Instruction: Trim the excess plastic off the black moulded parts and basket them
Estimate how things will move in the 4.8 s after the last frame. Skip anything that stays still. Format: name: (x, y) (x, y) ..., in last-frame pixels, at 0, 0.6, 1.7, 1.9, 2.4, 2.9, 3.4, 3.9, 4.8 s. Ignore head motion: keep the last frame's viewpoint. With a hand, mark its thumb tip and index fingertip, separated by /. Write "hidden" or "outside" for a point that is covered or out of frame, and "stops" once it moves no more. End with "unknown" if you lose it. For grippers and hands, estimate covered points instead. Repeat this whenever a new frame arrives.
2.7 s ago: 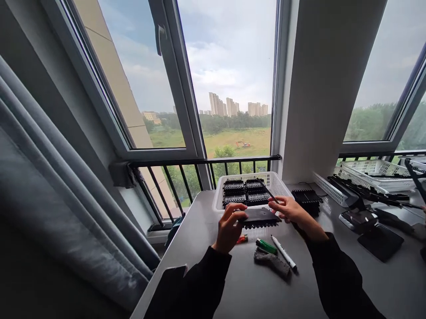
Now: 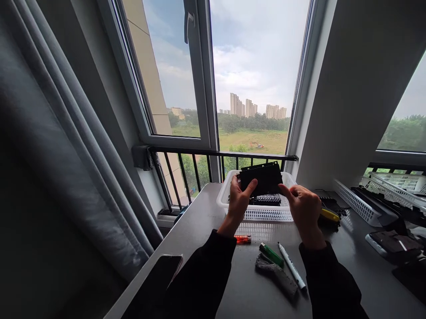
black moulded plastic part: (261, 179) (261, 179) (278, 185) (278, 186) (261, 196) (260, 191) (257, 188) (259, 189) (269, 200)
hand file with yellow and black handle: (300, 198) (315, 197) (293, 206) (296, 207) (293, 205) (307, 205) (312, 200) (310, 202) (293, 198)
left hand: (256, 179)/(249, 175) (253, 178)/(247, 173) (287, 208)/(282, 197) (273, 197)/(270, 186) (266, 197)/(245, 169) (258, 193)/(241, 174) (256, 192)/(237, 176) (256, 192)/(238, 177) (269, 200)/(253, 184)
right hand: (282, 187)/(290, 200) (302, 183)/(307, 198) (276, 186)/(278, 190) (280, 189)/(280, 190) (272, 200)/(273, 201) (282, 193)/(295, 208) (290, 193)/(297, 203) (289, 193)/(297, 204) (280, 200)/(284, 198)

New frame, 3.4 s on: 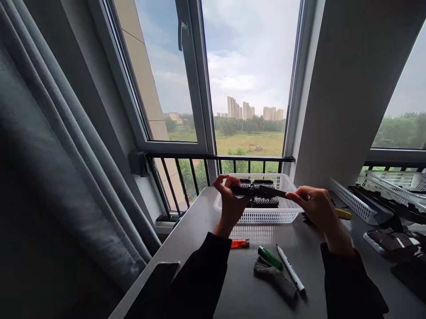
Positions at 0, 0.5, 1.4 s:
black moulded plastic part: (252, 191) (254, 192) (264, 202)
hand file with yellow and black handle: (306, 201) (305, 203) (288, 200)
left hand: (252, 195)/(231, 180) (252, 195)/(232, 181) (264, 202)/(248, 187)
right hand: (284, 195)/(292, 204) (284, 195)/(292, 205) (274, 203)/(279, 200)

